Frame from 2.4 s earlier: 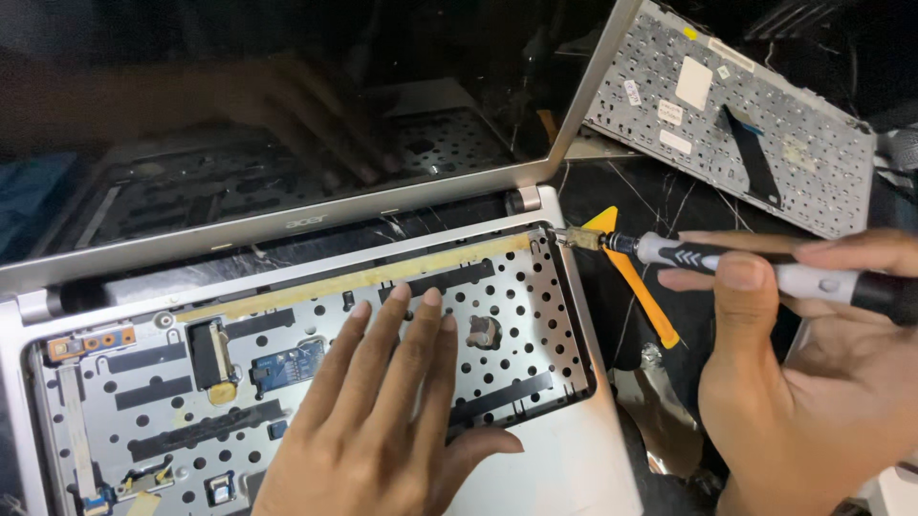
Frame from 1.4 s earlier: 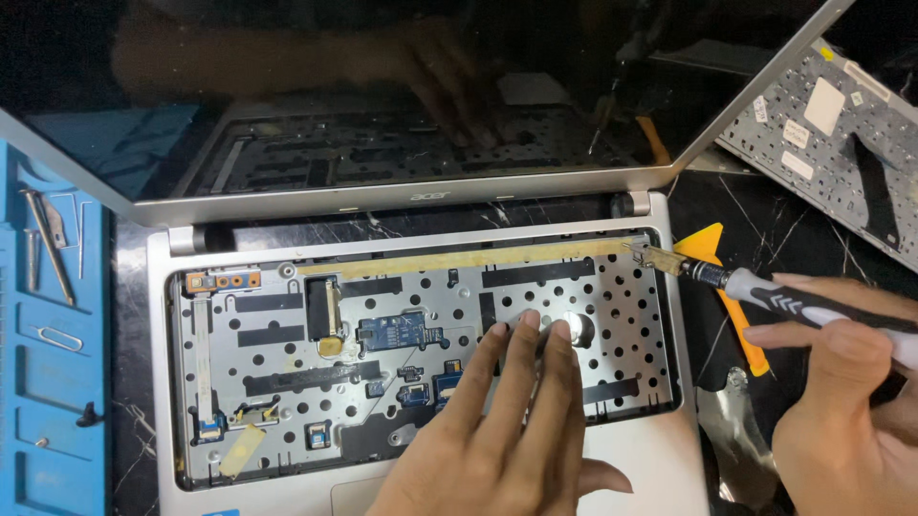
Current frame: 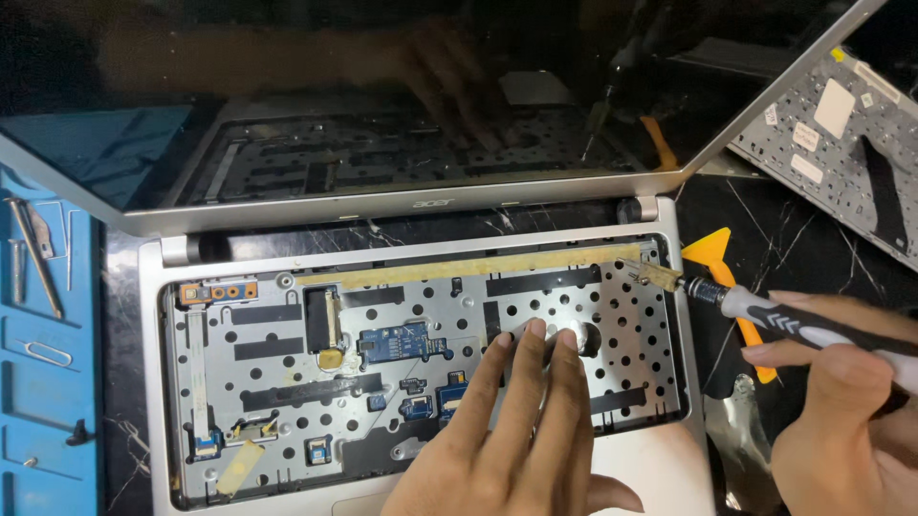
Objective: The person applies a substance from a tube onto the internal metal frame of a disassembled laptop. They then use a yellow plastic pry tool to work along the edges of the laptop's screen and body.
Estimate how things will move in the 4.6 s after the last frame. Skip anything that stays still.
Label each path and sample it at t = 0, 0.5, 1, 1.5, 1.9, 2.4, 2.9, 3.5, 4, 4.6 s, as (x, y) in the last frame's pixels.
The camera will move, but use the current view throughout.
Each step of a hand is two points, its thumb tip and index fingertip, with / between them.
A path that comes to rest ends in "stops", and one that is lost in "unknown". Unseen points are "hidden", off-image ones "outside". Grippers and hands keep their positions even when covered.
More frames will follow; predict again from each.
black and white precision screwdriver: (789, 324) (796, 330) (798, 339) (838, 334) (889, 315) outside outside outside outside outside
long strip of yellowish tape: (470, 267) (470, 267) (470, 267) (470, 267) (470, 267) (470, 267) (402, 270) (391, 254) (374, 263) (370, 270)
left hand: (649, 503)/(581, 362) (650, 508)/(581, 369) (619, 433)/(526, 273) (590, 391)/(522, 282) (584, 361)/(536, 260) (633, 261)/(640, 232) (639, 249)/(638, 244) (559, 239)/(598, 212) (562, 316)/(603, 231) (577, 241)/(617, 245)
right hand: (835, 336)/(763, 322) (824, 324)/(770, 373) (837, 329)/(897, 368) (852, 316)/(876, 358) (880, 277)/outside outside outside outside outside outside

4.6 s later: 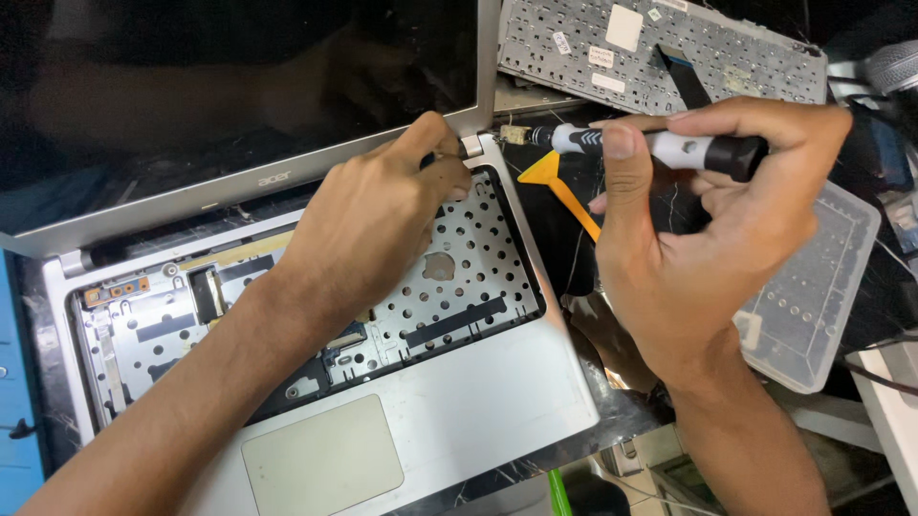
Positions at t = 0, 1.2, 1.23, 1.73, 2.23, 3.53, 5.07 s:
black and white precision screwdriver: (640, 145) (624, 151) (624, 151) (519, 195) (555, 216) (554, 210) (657, 201)
long strip of yellowish tape: (244, 251) (289, 234) (290, 231) (311, 236) (280, 251) hidden (292, 271)
left hand: (418, 189)/(452, 185) (219, 217)/(241, 229) (220, 218)/(241, 230) (202, 255)/(230, 249) (134, 252)/(154, 253) unknown
right hand: (621, 119)/(695, 120) (600, 126)/(674, 120) (600, 127)/(672, 121) (533, 182)/(581, 172) (560, 194)/(569, 223) (570, 191)/(562, 245) (725, 175)/(690, 194)

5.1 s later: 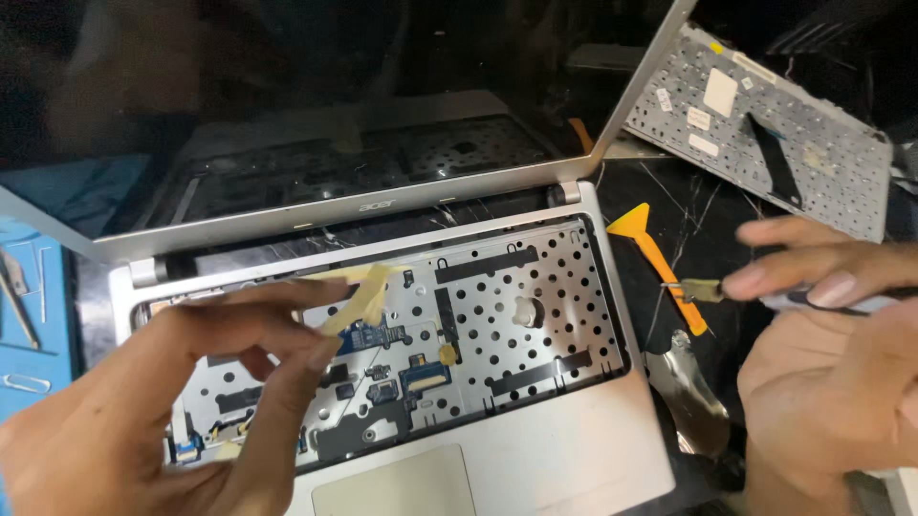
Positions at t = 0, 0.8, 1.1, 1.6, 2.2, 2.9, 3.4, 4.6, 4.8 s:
black and white precision screwdriver: (796, 298) outside (749, 506) outside (866, 357) (838, 292) outside outside outside
long strip of yellowish tape: (359, 301) (497, 453) outside outside (558, 392) (554, 317) outside (909, 382) outside
left hand: (232, 496)/(227, 506) outside outside outside/(597, 509) (481, 406)/(484, 378) (415, 357)/(416, 318) outside (788, 511)/(755, 484) (758, 489)/(734, 463)
right hand: (891, 292)/(833, 297) (576, 475)/(563, 475) (588, 455)/(595, 453) (611, 462)/(632, 457) (653, 298)/(694, 293) (678, 229)/(707, 230) (852, 421)/(904, 436) (902, 343)/(906, 338) outside

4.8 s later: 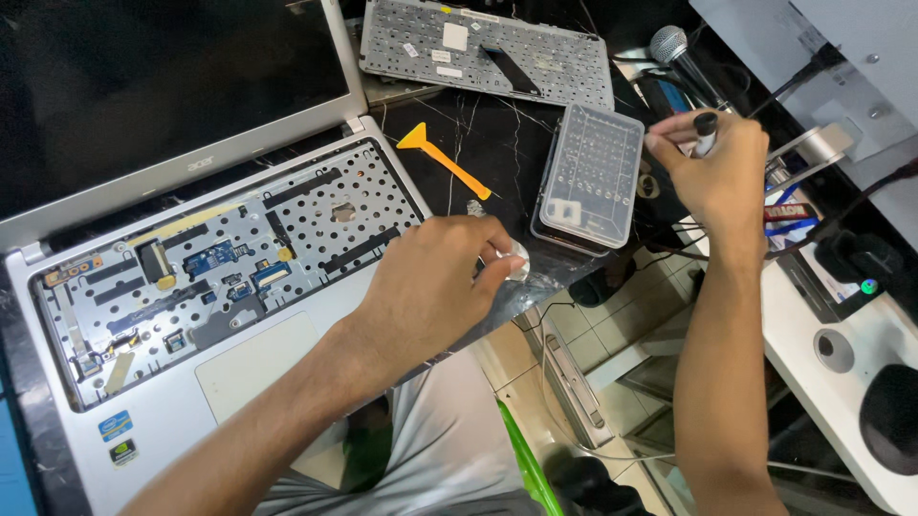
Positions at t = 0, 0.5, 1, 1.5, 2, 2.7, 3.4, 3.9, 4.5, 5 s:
black and white precision screwdriver: (703, 138) (408, 181) (308, 149) (324, 153) (357, 158) (349, 159) (356, 159) (383, 163) (389, 163) (335, 159)
silver Acer laptop: (215, 196) (215, 196) (215, 196) (221, 201) (233, 203) (232, 202) (236, 203) (331, 208) (238, 205) (212, 204)
left hand: (516, 264)/(506, 259) (316, 241)/(313, 229) (129, 260)/(123, 235) (75, 302)/(90, 233) (43, 303)/(63, 227) (47, 249)/(63, 225) (43, 319)/(53, 223) outside outside outside
right hand: (648, 136)/(653, 132) (408, 160)/(415, 154) (342, 160)/(345, 152) (346, 155)/(358, 153) (367, 153)/(379, 151) (363, 151)/(373, 147) (367, 152)/(379, 147) (388, 154)/(401, 156) (394, 149)/(410, 155) (351, 150)/(364, 152)

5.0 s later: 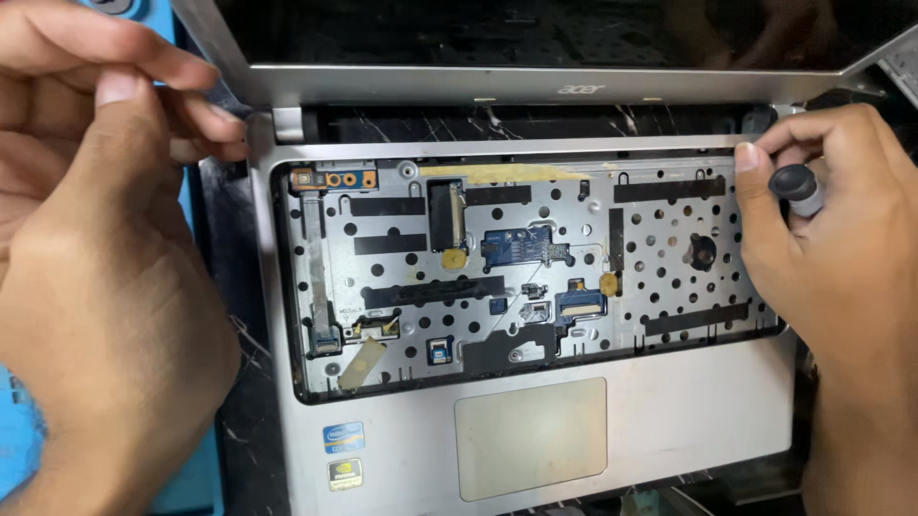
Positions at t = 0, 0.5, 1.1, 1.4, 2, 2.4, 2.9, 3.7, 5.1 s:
black and white precision screwdriver: (799, 191) (802, 189) (801, 186) outside outside outside outside stops
yellow plastic pry tool: hidden hidden hidden hidden (792, 157) (792, 157) (913, 213) outside outside
silver Acer laptop: (559, 151) (559, 148) (559, 147) (563, 144) (563, 144) (563, 144) (563, 144) (569, 128) (626, 486)
left hand: (154, 88)/(150, 87) (131, 102)/(147, 117) (122, 113)/(158, 144) (147, 79)/(199, 127) (732, 350)/(766, 298) (741, 488)/(798, 456) outside outside/(420, 467) outside
right hand: (749, 142)/(767, 155) (748, 135)/(769, 153) (751, 138)/(767, 150) (858, 112)/(899, 109) outside/(915, 190) (847, 135)/outside (914, 257)/outside (841, 137)/(880, 60) (913, 263)/outside

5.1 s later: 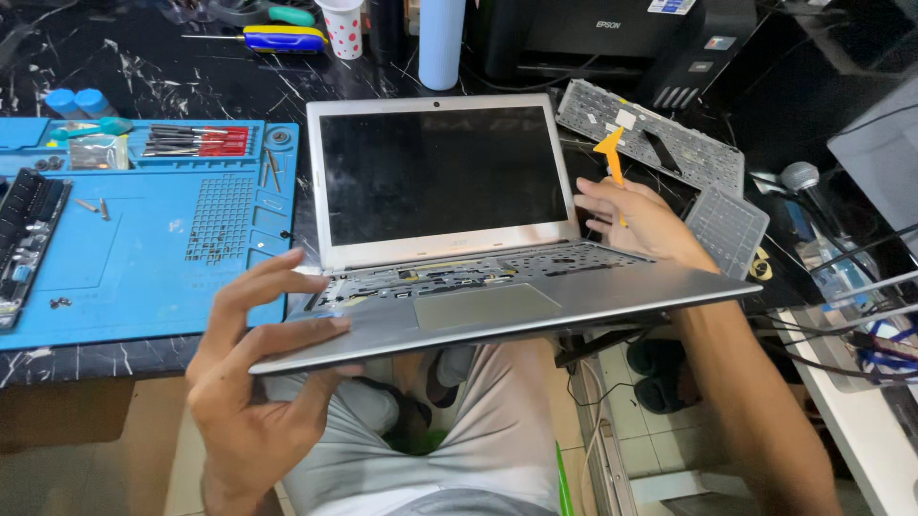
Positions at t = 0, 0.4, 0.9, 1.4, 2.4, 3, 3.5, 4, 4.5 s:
yellow plastic pry tool: (615, 169) (834, 103) (496, 149) (487, 169) (500, 286) (582, 234) (533, 188) (545, 165) (550, 159)
silver Acer laptop: (456, 255) (438, 246) (390, 223) (383, 224) (410, 209) (410, 207) stops
left hand: (354, 352)/(336, 320) (343, 304)/(326, 284) (317, 242)/(320, 251) (314, 241)/(311, 241) (322, 223)/(318, 271) (421, 267)/(334, 238) (410, 247)/(353, 225) stops
right hand: (581, 185)/(597, 188) (817, 118)/(779, 145) (407, 215)/(421, 205) (400, 210)/(417, 211) (411, 267)/(385, 275) (478, 242)/(488, 227) (441, 219)/(443, 211) (457, 190)/(475, 189) (461, 185)/(481, 180)

